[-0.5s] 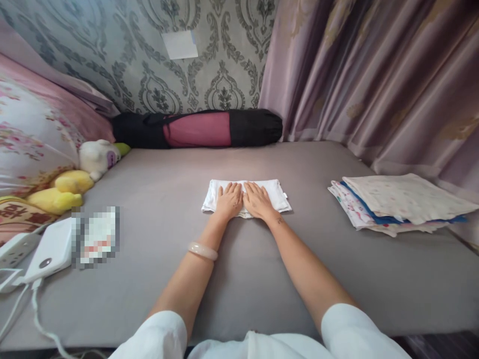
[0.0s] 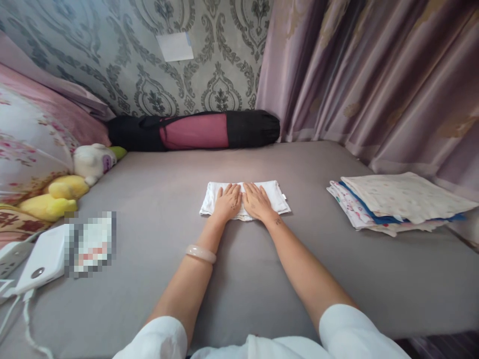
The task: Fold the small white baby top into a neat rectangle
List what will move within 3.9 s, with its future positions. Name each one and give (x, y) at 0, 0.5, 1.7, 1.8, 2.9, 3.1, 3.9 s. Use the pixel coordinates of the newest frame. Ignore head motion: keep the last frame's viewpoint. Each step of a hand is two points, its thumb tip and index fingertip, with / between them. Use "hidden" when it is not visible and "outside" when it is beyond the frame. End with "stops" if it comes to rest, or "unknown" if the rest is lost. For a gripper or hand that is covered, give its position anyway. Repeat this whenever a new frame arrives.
left hand: (240, 194)/(242, 186) (233, 193)/(234, 186) (235, 194)/(231, 186) (235, 193)/(231, 186) (224, 192)/(218, 184) (222, 193)/(216, 185) (200, 179)/(203, 180)

